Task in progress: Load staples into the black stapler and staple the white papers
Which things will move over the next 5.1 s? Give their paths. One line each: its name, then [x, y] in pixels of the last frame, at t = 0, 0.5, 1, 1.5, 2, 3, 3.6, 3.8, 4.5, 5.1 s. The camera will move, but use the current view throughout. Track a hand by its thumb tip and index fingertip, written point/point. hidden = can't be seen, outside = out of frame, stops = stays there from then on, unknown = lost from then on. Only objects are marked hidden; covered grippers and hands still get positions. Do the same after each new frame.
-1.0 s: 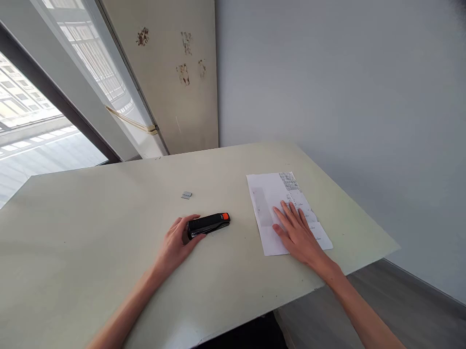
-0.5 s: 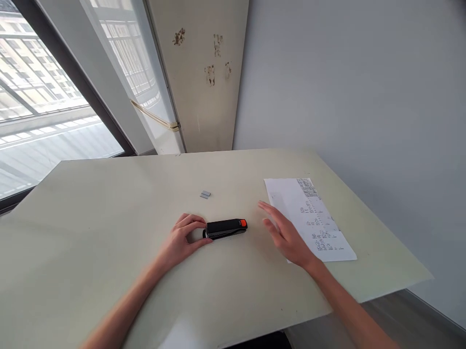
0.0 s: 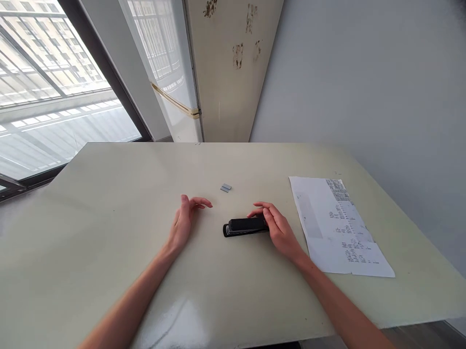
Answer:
black stapler with orange button: [246, 226] [246, 227] [246, 228] [221, 239] [233, 230] [242, 224] [246, 224] [245, 224] [209, 189] [212, 185]
left hand: [185, 195]/[210, 207] [172, 192]/[199, 200] [188, 190]/[207, 203] [188, 201]/[189, 203] [182, 202]/[185, 207] [205, 206]/[211, 200] [221, 224]/[227, 212] [229, 232]/[232, 214] [175, 196]/[188, 198] [194, 200]/[214, 208]
right hand: [265, 209]/[254, 207] [266, 210]/[255, 205] [246, 232]/[246, 224] [222, 225]/[219, 237] [233, 222]/[232, 226] [241, 225]/[242, 216] [244, 229]/[244, 221] [243, 229]/[244, 220] [209, 193]/[209, 184] [214, 237]/[207, 231]

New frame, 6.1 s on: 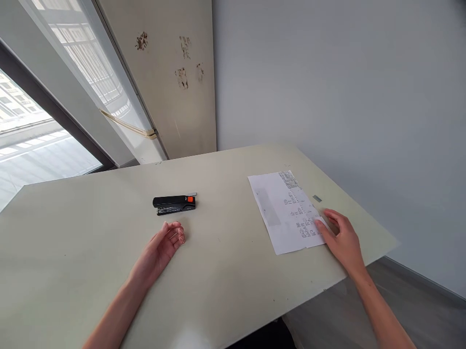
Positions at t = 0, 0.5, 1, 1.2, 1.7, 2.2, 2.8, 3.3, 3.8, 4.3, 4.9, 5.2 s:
black stapler with orange button: [174, 204] [174, 204] [173, 198] [172, 199] [172, 199] [172, 199] [172, 199] [172, 199] [172, 199] [241, 232] [252, 239] [250, 240]
white papers with writing: [286, 210] [286, 210] [286, 210] [284, 212] [278, 218] [206, 271] [178, 281] [176, 277] stops
left hand: [170, 222]/[179, 225] [160, 218]/[177, 215] [154, 217]/[172, 211] [154, 217]/[169, 212] [155, 219]/[168, 217] [192, 246]/[196, 241] [170, 253]/[168, 239] [161, 211]/[155, 195] [173, 200]/[170, 193] [240, 236]/[241, 227] [235, 266]/[232, 228] [227, 268]/[228, 234]
right hand: [318, 222]/[323, 212] [311, 227]/[311, 215] [310, 229]/[307, 216] [310, 230]/[308, 216] [305, 233]/[302, 220] [262, 276]/[254, 255] [262, 274]/[252, 262] [262, 273]/[252, 264] [263, 273]/[254, 266] [268, 266]/[261, 254] [274, 229]/[264, 228] [272, 230]/[262, 231]

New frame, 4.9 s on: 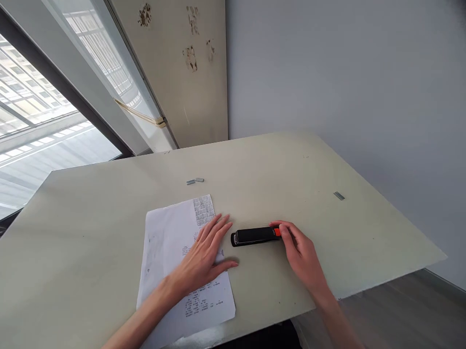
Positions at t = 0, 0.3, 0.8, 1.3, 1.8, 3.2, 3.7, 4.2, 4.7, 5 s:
black stapler with orange button: [257, 236] [255, 237] [255, 238] [256, 238] [259, 237] [262, 238] [262, 239] [261, 240] [259, 248] [259, 247]
silver staple strip: [191, 182] [191, 182] [191, 182] [191, 182] [191, 182] [217, 240] [224, 245] [225, 250] hidden hidden
left hand: [237, 263]/[236, 223] [228, 264]/[231, 229] [226, 254]/[226, 233] [225, 245]/[225, 242] [199, 219]/[197, 207] [212, 241]/[219, 239] [222, 249]/[223, 243] [218, 255]/[222, 253] [242, 254]/[234, 249] [242, 252]/[235, 251]
right hand: [283, 227]/[272, 225] [280, 228]/[269, 227] [279, 230]/[270, 226] [262, 242]/[262, 231] [267, 242]/[266, 232] [267, 244]/[267, 232] [267, 244]/[267, 231] [267, 243]/[267, 232] [265, 249]/[264, 240] [265, 248]/[263, 241]

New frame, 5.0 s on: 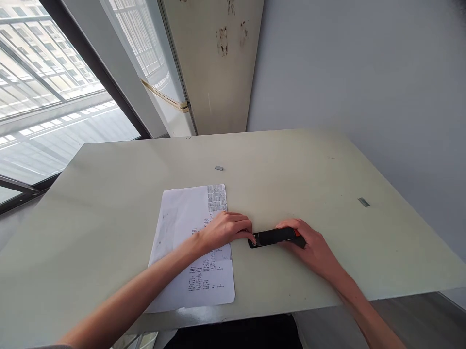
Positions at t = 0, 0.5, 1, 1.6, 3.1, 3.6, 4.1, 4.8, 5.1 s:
black stapler with orange button: [275, 237] [274, 238] [256, 230] [255, 226] [249, 227] [248, 226] [246, 226] [254, 224] [254, 224]
white papers with writing: [191, 243] [193, 247] [202, 257] [202, 265] [207, 261] [208, 261] [205, 260] [201, 259] [189, 260]
left hand: [259, 238]/[250, 237] [203, 192]/[198, 187] [209, 197]/[203, 198] [227, 257]/[234, 240] [235, 268]/[244, 239] [236, 269]/[245, 240] unknown
right hand: [281, 238]/[279, 231] [279, 241]/[277, 231] [252, 237]/[251, 227] [255, 205]/[249, 198] [237, 203]/[238, 199] [238, 205]/[238, 199] [238, 205]/[238, 196] [248, 205]/[242, 192] [259, 250]/[246, 239]

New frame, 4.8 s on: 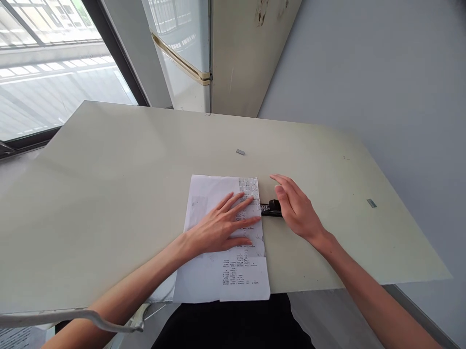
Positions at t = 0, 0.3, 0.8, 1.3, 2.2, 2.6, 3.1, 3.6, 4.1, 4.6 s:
black stapler with orange button: [274, 208] [274, 208] [284, 208] [262, 161] [226, 181] [227, 183] [232, 184] [232, 186] [231, 190] [227, 199]
white papers with writing: [223, 236] [214, 235] [215, 237] [276, 218] [328, 200] [327, 205] stops
left hand: [252, 245]/[262, 221] [235, 220]/[242, 204] [288, 216]/[284, 201] [272, 166]/[261, 156] [232, 186]/[226, 174] [223, 188]/[220, 176] [211, 174]/[216, 162] [142, 141]/[169, 147] [178, 147]/[196, 157] [191, 166]/[196, 161]
right hand: [280, 188]/[270, 176] [290, 231]/[280, 220] [232, 273]/[226, 244] [299, 244]/[291, 221] [322, 218]/[323, 198] [279, 190]/[272, 178] [255, 174]/[245, 175] [256, 175]/[246, 176] [237, 189]/[236, 190] [237, 187]/[232, 194]

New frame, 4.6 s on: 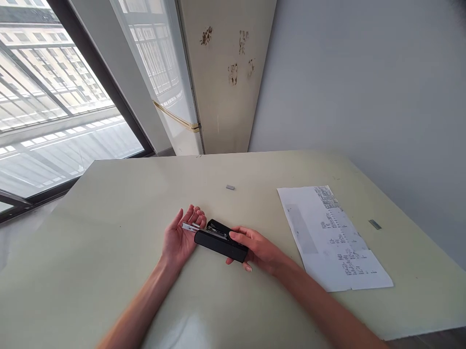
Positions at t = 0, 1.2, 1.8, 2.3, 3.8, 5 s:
black stapler with orange button: [221, 242] [226, 229] [227, 229] [232, 227] [236, 228] [238, 225]
left hand: [186, 211]/[190, 207] [193, 210]/[198, 211] [196, 213]/[198, 215] [197, 218]/[197, 220] [208, 231]/[208, 228] [209, 231]/[208, 227]
right hand: [228, 232]/[226, 237] [233, 235]/[233, 221] [234, 235]/[235, 224] [238, 233]/[238, 222] [244, 232]/[240, 223] [245, 230]/[241, 221]

